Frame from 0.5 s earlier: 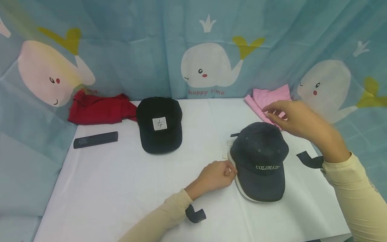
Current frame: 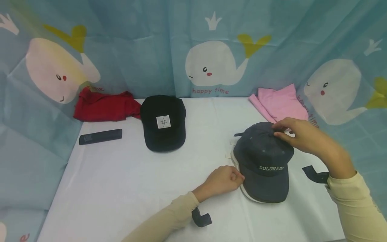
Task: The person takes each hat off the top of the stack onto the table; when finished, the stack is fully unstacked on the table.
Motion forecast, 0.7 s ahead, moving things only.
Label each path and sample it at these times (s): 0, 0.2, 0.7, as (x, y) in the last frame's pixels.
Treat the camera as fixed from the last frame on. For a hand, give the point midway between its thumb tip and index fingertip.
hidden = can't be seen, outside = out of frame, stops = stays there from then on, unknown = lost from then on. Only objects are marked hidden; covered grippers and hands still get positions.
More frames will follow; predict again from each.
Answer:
left hand: (239, 181) (240, 182) (245, 174)

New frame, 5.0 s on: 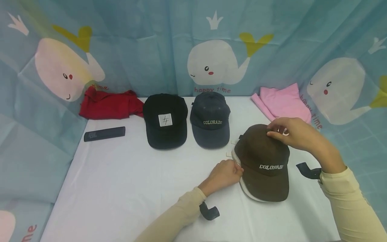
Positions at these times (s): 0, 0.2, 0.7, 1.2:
brown Colorado cap: (263, 161) (264, 161) (270, 148) (266, 130)
left hand: (237, 176) (239, 174) (244, 165) (243, 149)
right hand: (266, 134) (269, 132) (273, 115) (272, 97)

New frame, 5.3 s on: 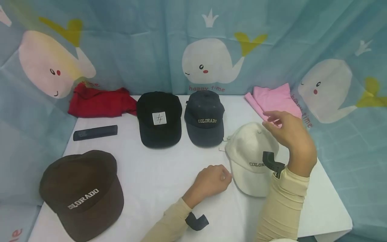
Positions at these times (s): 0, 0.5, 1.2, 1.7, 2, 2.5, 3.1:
white Colorado cap: (250, 156) (250, 156) (251, 156) (257, 153) (261, 150) (267, 132) (219, 135)

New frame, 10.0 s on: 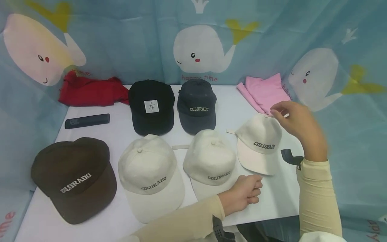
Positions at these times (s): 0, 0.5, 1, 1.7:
white Colorado cap: (259, 143) (263, 141) (254, 119) (246, 113)
left hand: (255, 183) (256, 171) (257, 151) (253, 144)
right hand: (269, 112) (263, 117) (254, 94) (243, 92)

